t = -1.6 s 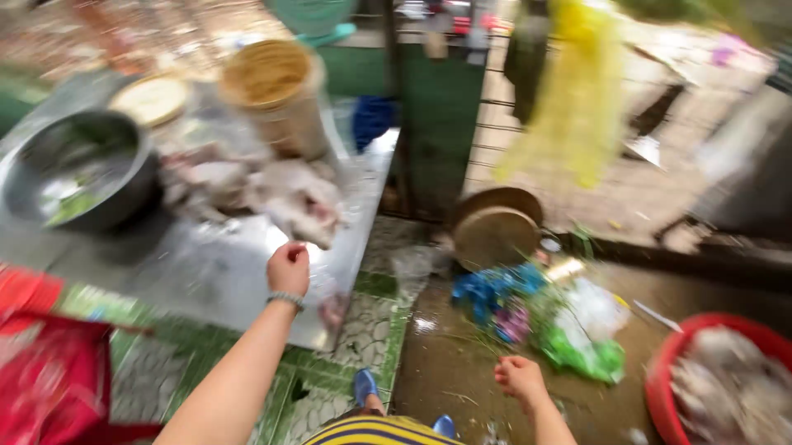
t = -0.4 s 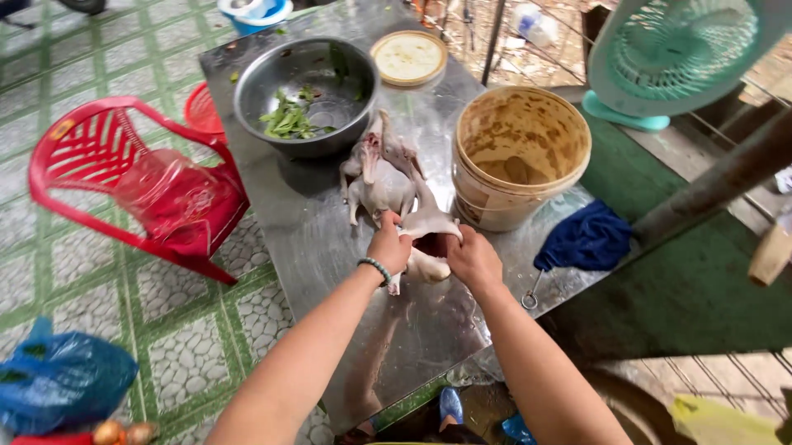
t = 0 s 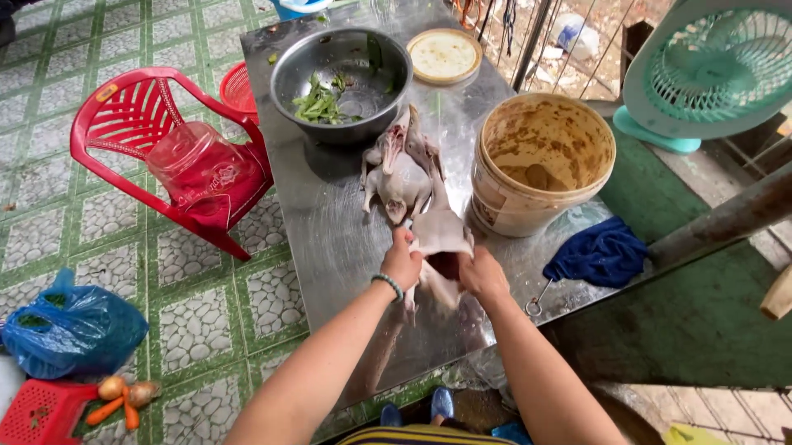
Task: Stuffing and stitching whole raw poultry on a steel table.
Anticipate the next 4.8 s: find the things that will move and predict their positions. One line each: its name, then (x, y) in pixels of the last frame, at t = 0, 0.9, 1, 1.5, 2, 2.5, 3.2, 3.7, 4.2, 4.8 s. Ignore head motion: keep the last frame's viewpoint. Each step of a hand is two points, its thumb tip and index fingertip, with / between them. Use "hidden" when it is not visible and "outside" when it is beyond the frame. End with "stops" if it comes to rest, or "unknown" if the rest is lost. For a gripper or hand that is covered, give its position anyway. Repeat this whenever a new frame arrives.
long-necked raw plucked duck: (441, 245) (507, 266) (503, 264) (449, 265) (377, 268) (370, 271) (386, 262) (396, 249) (396, 246) (401, 241)
left hand: (417, 250)/(408, 234) (508, 255)/(513, 227) (505, 262)/(511, 228) (449, 274)/(453, 236) (373, 249)/(375, 233) (374, 293)/(355, 267) (371, 293)/(389, 286) (403, 286)/(397, 293) (401, 281)/(398, 262) (412, 279)/(407, 250)
right hand: (463, 248)/(470, 253) (518, 320)/(545, 293) (515, 314)/(543, 289) (482, 298)/(498, 270) (421, 289)/(425, 268) (404, 282)/(407, 295) (535, 162)/(524, 162) (558, 198)/(542, 204) (528, 154)/(521, 152) (507, 163)/(506, 176)

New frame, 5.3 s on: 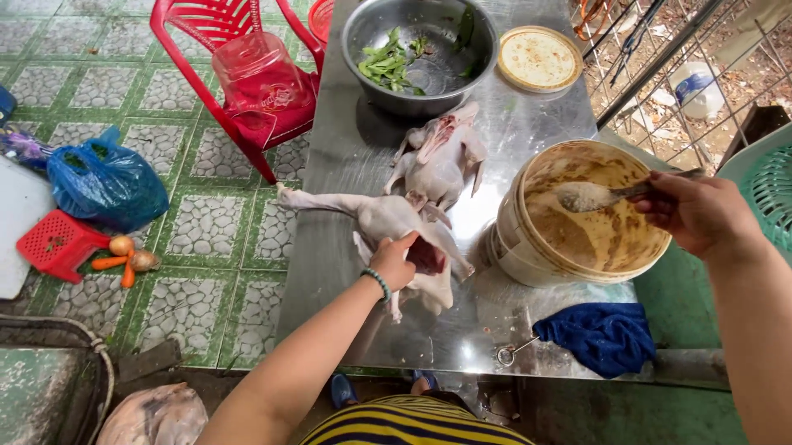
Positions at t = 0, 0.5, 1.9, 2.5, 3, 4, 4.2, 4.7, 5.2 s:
long-necked raw plucked duck: (402, 237) (398, 237) (399, 241) (399, 238) (396, 242) (358, 237) (375, 229) (383, 195) (374, 246)
metal spoon: (613, 194) (444, 258) (564, 202) (530, 231) (478, 245) hidden hidden hidden hidden
left hand: (405, 264)/(413, 231) (404, 271)/(411, 233) (398, 278)/(408, 245) (399, 276)/(409, 245) (392, 282)/(405, 255) (373, 250)/(383, 256) (361, 245)/(354, 235) (347, 223)/(346, 203) (359, 267)/(357, 238)
right hand: (658, 179)/(644, 183) (460, 256)/(453, 259) (588, 176)/(580, 186) (581, 215)/(569, 219) (496, 268)/(490, 257) (351, 226)/(353, 220) (407, 223)/(404, 211) (414, 198)/(411, 167) (405, 273)/(410, 258)

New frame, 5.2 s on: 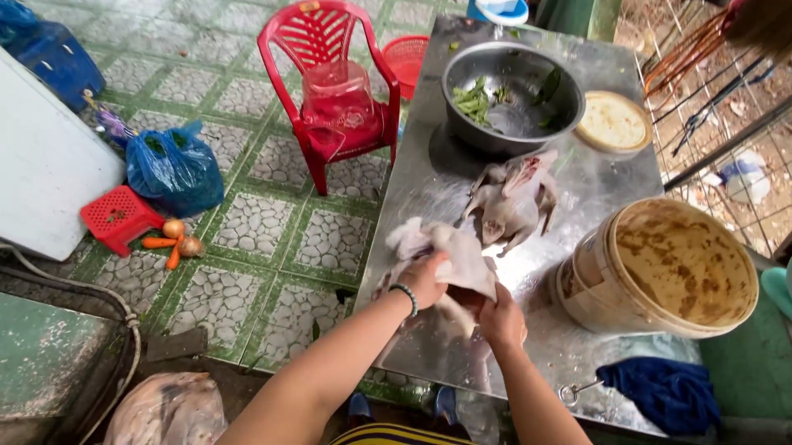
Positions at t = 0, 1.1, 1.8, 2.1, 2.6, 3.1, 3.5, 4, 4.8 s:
long-necked raw plucked duck: (453, 265) (476, 271) stops
left hand: (444, 281)/(445, 253) (383, 235)/(380, 220) (336, 174)/(338, 171) (357, 121)/(358, 119) (431, 57)/(432, 47) (488, 42)/(489, 45) (532, 63)/(534, 65) (555, 83)/(556, 84) (512, 29)/(525, 21)
right hand: (489, 294)/(493, 281) (500, 255)/(507, 244) (469, 169)/(477, 166) (527, 89)/(539, 91) (537, 83)/(558, 86) (494, 95)/(499, 88) (512, 121)/(535, 119) (488, 114)/(510, 108) (487, 117)/(508, 114)

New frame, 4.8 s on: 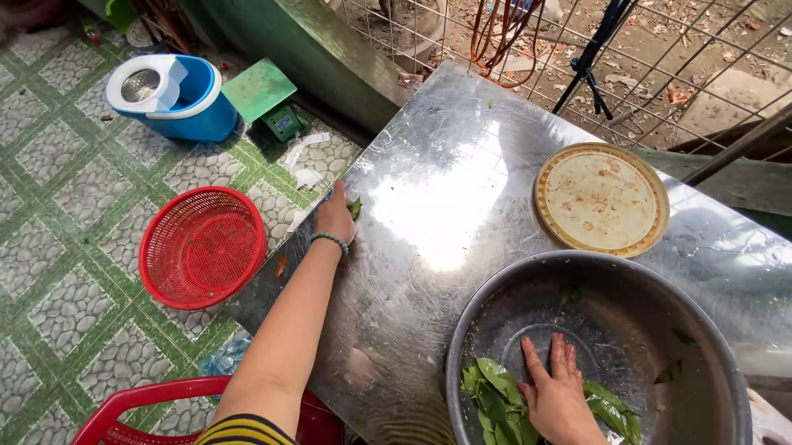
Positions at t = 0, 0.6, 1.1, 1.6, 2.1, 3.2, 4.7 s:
bunch of green leaves: (501, 405) (501, 405) (532, 432) (529, 407) (507, 401) outside outside
left hand: (344, 216)/(339, 186) (405, 245)/(405, 240) (510, 390)/(511, 379) (465, 345)/(463, 313) (466, 344)/(462, 311) outside outside
right hand: (525, 386)/(527, 342) (610, 391)/(619, 359) outside/(588, 411) (578, 417)/(565, 388) (524, 413)/(516, 391) outside outside

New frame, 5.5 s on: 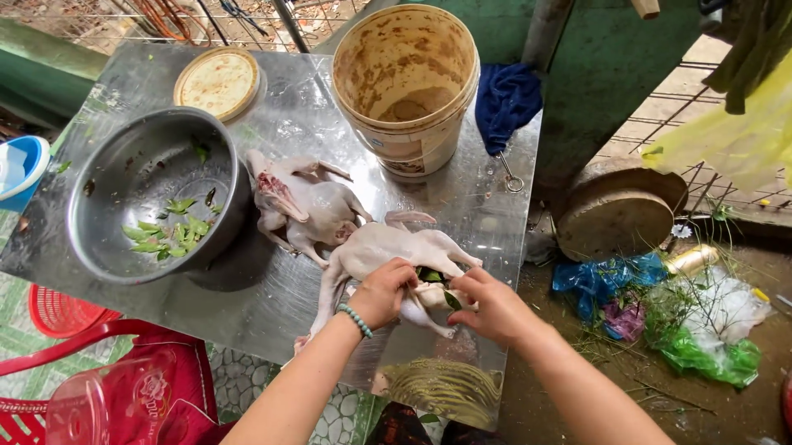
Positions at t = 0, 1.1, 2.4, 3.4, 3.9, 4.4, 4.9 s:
metal skewer with ring handle: (509, 173) (497, 171) (488, 317) (485, 309) (492, 310) (496, 313) (476, 316)
left hand: (404, 287)/(412, 286) (447, 281)/(449, 280) (456, 288)/(450, 279) (433, 283)/(435, 280) (430, 289)/(446, 283) (447, 280)/(448, 273) (454, 275)/(444, 269)
right hand: (454, 311)/(449, 292) (495, 192)/(507, 176) (509, 347)/(506, 338) (503, 325)/(499, 334) (504, 322)/(499, 338) (510, 325)/(516, 334) (484, 325)/(478, 344)

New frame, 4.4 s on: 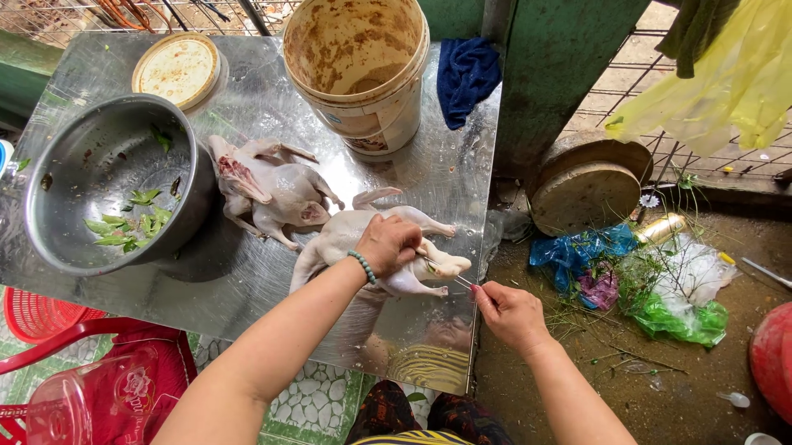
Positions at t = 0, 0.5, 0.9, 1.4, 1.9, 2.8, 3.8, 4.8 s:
long-necked raw plucked duck: (374, 247) (372, 247) (389, 250) (397, 252) (390, 251) (402, 272) (422, 277) outside
metal skewer with ring handle: (462, 282) (444, 287) (444, 279) (457, 279) (428, 266) (446, 270) hidden hidden
left hand: (413, 253)/(414, 245) (419, 247)/(409, 242) (392, 249)/(397, 218) (401, 242)/(403, 234) (400, 248)/(403, 238) (399, 289)/(401, 254) (413, 293)/(413, 253) (404, 250)/(398, 250)
right hand: (474, 292)/(481, 300) (451, 294)/(447, 313) (451, 276)/(445, 284) (463, 285)/(464, 295) (436, 260)/(434, 267) (448, 270)/(463, 274) (420, 246)/(435, 247) outside

